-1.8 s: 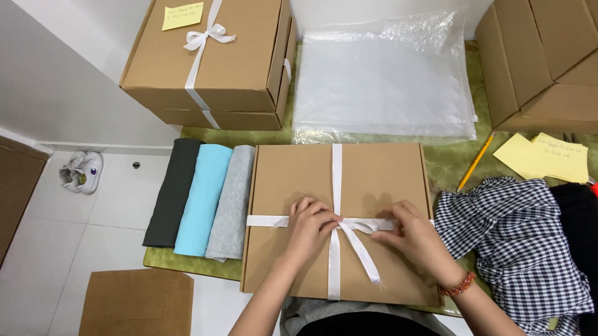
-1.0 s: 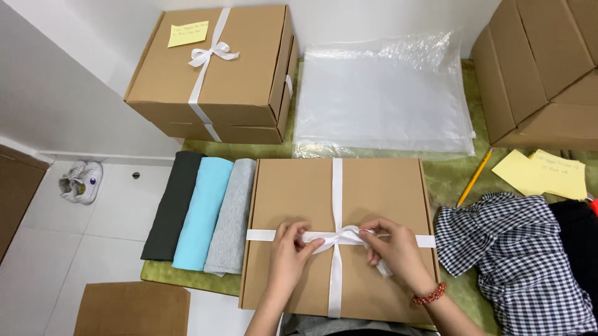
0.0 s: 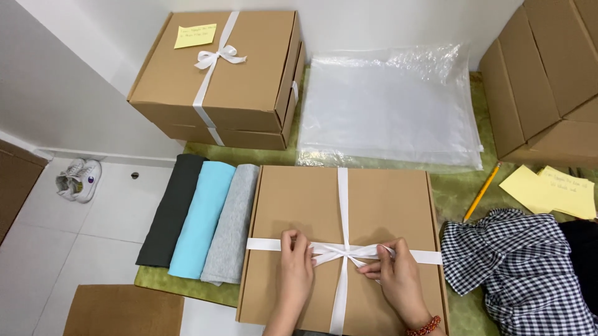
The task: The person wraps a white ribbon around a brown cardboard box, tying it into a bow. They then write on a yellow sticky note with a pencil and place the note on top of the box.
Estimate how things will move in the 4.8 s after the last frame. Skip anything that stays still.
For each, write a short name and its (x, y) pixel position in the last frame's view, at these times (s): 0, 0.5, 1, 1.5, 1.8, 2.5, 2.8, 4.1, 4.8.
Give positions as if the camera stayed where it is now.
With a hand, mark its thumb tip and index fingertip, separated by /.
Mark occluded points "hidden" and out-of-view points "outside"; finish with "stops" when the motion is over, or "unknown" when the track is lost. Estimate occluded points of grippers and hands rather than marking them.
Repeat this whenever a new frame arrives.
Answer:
brown cardboard box: (343, 247) (343, 247) (343, 247) (343, 247) (343, 247) (361, 231) (359, 229) (365, 226) (365, 226)
white ribbon: (346, 252) (345, 251) (344, 250) (343, 251) (344, 253) (359, 229) (360, 229) (353, 230) (353, 230)
yellow pencil: (481, 192) (481, 192) (481, 192) (481, 192) (481, 192) (481, 192) (481, 192) (516, 174) (561, 131)
yellow sticky note pad: (527, 189) (527, 189) (527, 189) (527, 189) (527, 189) (527, 189) (527, 189) (523, 180) (511, 162)
left hand: (308, 247)/(311, 251) (309, 243)/(308, 251) (308, 243)/(304, 250) (302, 247)/(299, 251) (270, 235)/(264, 225) (276, 222)/(263, 217) (295, 215)/(269, 201) (398, 199)/(399, 188) (419, 194)/(427, 190)
right hand: (380, 248)/(381, 255) (379, 242)/(383, 252) (383, 243)/(382, 244) (379, 246)/(381, 250) (425, 236)/(428, 225) (440, 224)/(451, 212) (469, 203)/(470, 197) (507, 194)/(533, 169) (535, 143)/(538, 144)

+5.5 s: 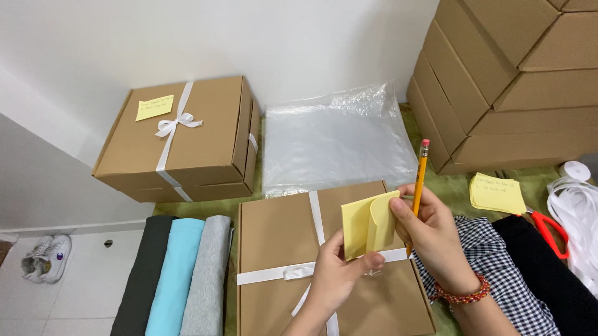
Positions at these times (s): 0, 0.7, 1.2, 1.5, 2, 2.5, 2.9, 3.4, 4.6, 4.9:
yellow pencil: (419, 191) (410, 218) (424, 216) (420, 215) (418, 213) (391, 216) (400, 213) (411, 202) (412, 197) (413, 191)
yellow sticky note pad: (370, 225) (369, 237) (370, 232) (368, 237) (374, 238) (349, 238) (358, 231) (370, 224) (384, 219) (383, 215)
left hand: (382, 255)/(371, 236) (397, 268)/(357, 203) (382, 271)/(343, 206) (375, 277)/(346, 212) (355, 275)/(348, 210) (313, 241)/(340, 202) (331, 224)/(346, 211) (347, 224)/(354, 217) (367, 207)/(366, 202) (370, 206)/(366, 199)
right hand: (394, 201)/(393, 196) (381, 257)/(382, 238) (395, 226)/(388, 223) (389, 246)/(386, 232) (405, 244)/(387, 228) (371, 239)/(373, 214) (382, 225)/(388, 235) (392, 212)/(393, 217) (400, 209)/(409, 208) (398, 204)/(407, 204)

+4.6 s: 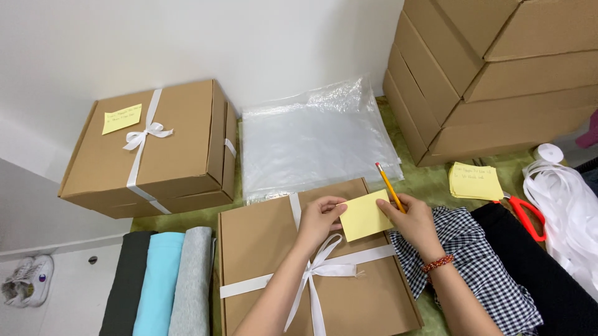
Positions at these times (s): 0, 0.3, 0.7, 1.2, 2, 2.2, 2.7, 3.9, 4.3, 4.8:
yellow pencil: (392, 191) (392, 185) (390, 183) (388, 180) (381, 186) (365, 187) (359, 185) stops
yellow sticky note pad: (365, 216) (365, 211) (364, 213) (357, 208) (339, 205) (334, 208) (340, 205) stops
left hand: (346, 205)/(346, 200) (349, 204)/(346, 197) (350, 206)/(347, 199) (339, 201)/(338, 196) (329, 210)/(312, 185) (329, 212)/(310, 185) stops
right hand: (380, 205)/(389, 202) (377, 199)/(387, 198) (374, 197)/(384, 198) (371, 191)/(379, 186) (337, 182)/(341, 183) (317, 187)/(322, 185) (326, 195)/(334, 200) (329, 194)/(336, 201) stops

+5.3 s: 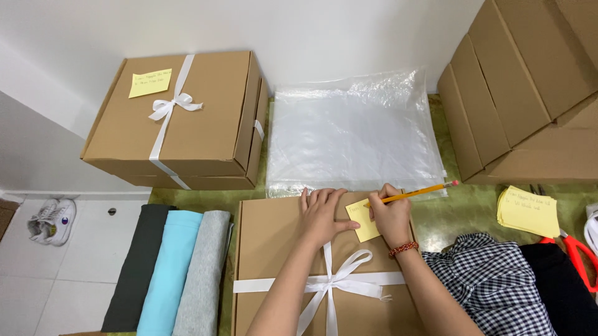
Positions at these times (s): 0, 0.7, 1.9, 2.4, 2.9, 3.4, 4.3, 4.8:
yellow pencil: (411, 194) (408, 195) (414, 193) (414, 192) (413, 192) (416, 194) (421, 194) (427, 193)
right hand: (375, 197)/(379, 207) (374, 199)/(378, 208) (380, 192)/(382, 204) (380, 193)/(383, 205) (381, 195)/(385, 204) (383, 192)/(385, 204) (384, 189)/(384, 202) (389, 188)/(389, 202)

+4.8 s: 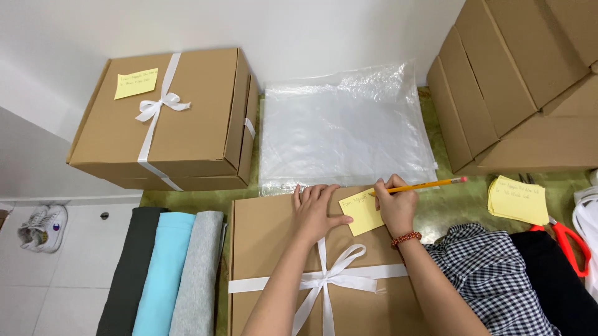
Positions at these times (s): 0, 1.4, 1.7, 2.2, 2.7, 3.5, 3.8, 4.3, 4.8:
left hand: (353, 221)/(337, 186) (353, 219)/(338, 185) (354, 220)/(338, 187) (344, 225)/(324, 184) stops

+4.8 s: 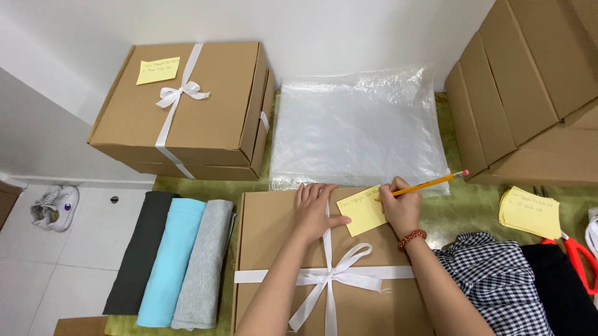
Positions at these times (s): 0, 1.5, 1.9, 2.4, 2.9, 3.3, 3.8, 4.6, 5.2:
yellow pencil: (422, 186) (392, 198) (390, 194) (390, 194) (391, 192) (405, 197) stops
left hand: (351, 222)/(335, 186) (357, 232)/(336, 187) stops
right hand: (387, 188)/(389, 199) (359, 202)/(363, 212) (359, 202)/(364, 212) (359, 203)/(363, 211) (361, 201)/(365, 210) (353, 195)/(362, 201) (364, 198)/(367, 210) (367, 197)/(370, 210) (370, 197)/(372, 211)

